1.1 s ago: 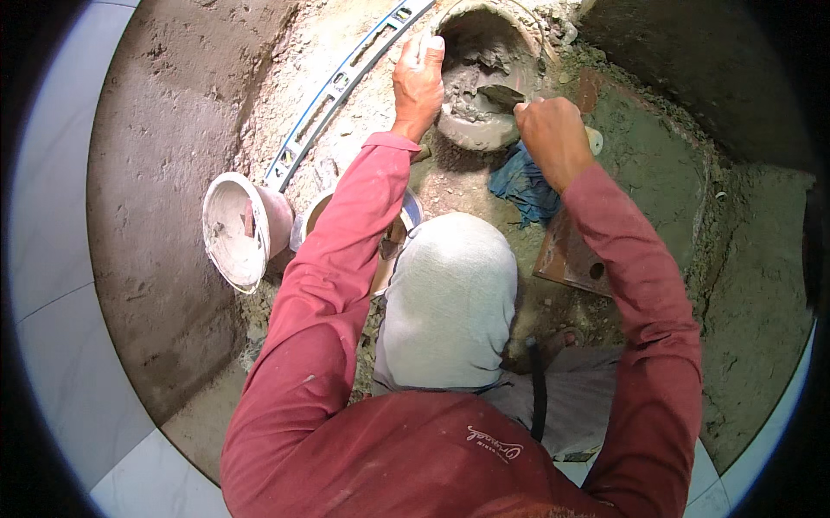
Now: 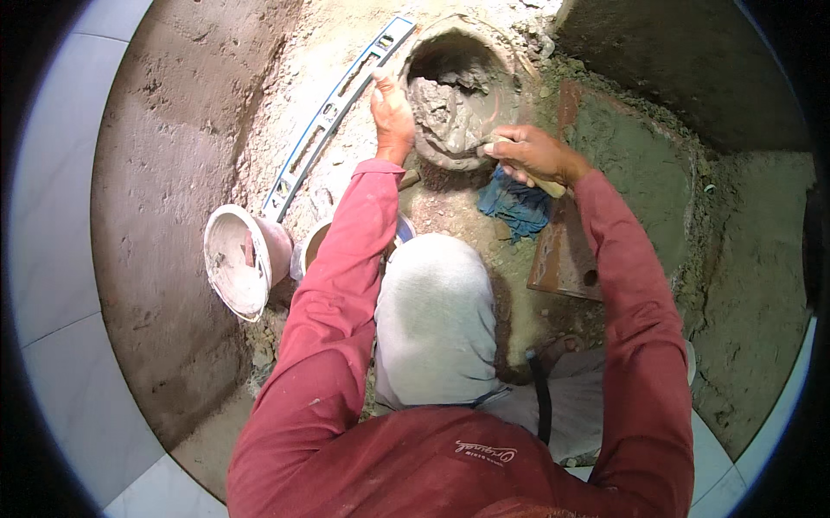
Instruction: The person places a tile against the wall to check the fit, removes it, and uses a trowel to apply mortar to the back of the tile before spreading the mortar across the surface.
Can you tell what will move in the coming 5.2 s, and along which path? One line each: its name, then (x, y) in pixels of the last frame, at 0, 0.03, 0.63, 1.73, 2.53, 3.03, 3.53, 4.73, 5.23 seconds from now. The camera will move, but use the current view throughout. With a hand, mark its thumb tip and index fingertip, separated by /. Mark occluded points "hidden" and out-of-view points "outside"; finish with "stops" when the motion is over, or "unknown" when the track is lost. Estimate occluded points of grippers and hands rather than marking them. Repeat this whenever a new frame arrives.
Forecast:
mortar trowel with pale handle: (482, 145) (487, 144) (688, 235) (667, 307) (667, 334) (615, 334) (681, 348) (665, 310) (662, 332)
brown-backed tile with round hole: (617, 192) (617, 192) (617, 192) (618, 220) (636, 238) (637, 238) (623, 229) (615, 224) (620, 220)
bucket of grey mortar: (458, 95) (465, 93) (424, 92) stops
left hand: (381, 71)/(411, 87) (380, 70)/(410, 86) (257, 72)/(275, 53) (556, 262)/(568, 262) (575, 267)/(590, 263) (576, 268)/(590, 263) (557, 259)/(571, 258) stops
right hand: (494, 150)/(491, 149) (497, 148)/(492, 143) (692, 258)/(688, 245) (661, 324)/(653, 319) (638, 353)/(654, 350) (600, 359)/(610, 360) (680, 360)/(681, 345) (664, 338)/(670, 333) (656, 341)/(647, 344)

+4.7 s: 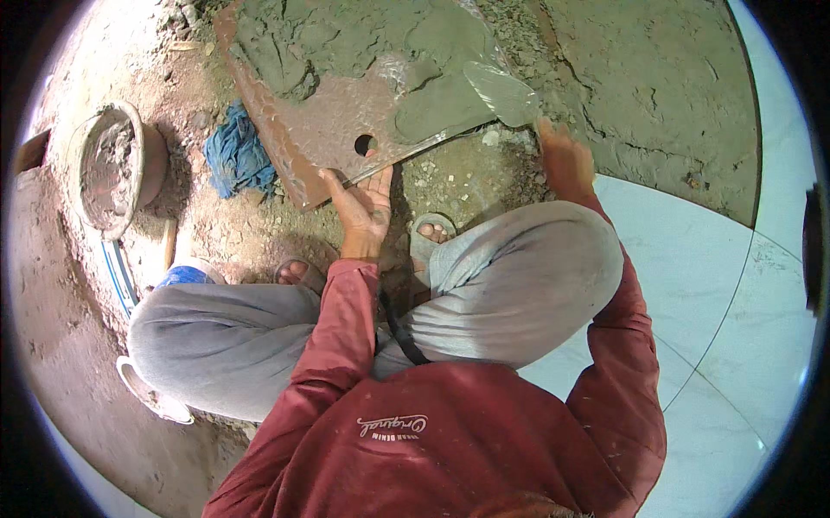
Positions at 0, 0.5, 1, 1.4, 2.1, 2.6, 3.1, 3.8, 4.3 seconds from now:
mortar trowel with pale handle: (521, 111) (534, 137) (472, 84) (481, 24) outside outside outside outside (330, 9)
brown-backed tile with round hole: (363, 80) (368, 72) (364, 66) (362, 64) (368, 56) (360, 56) (361, 57) (350, 58) (345, 60)
right hand: (546, 141)/(548, 131) (532, 152)/(529, 161) (490, 116)/(500, 98) (508, 48)/(504, 34) outside outside/(463, 2) outside outside outside/(342, 17)

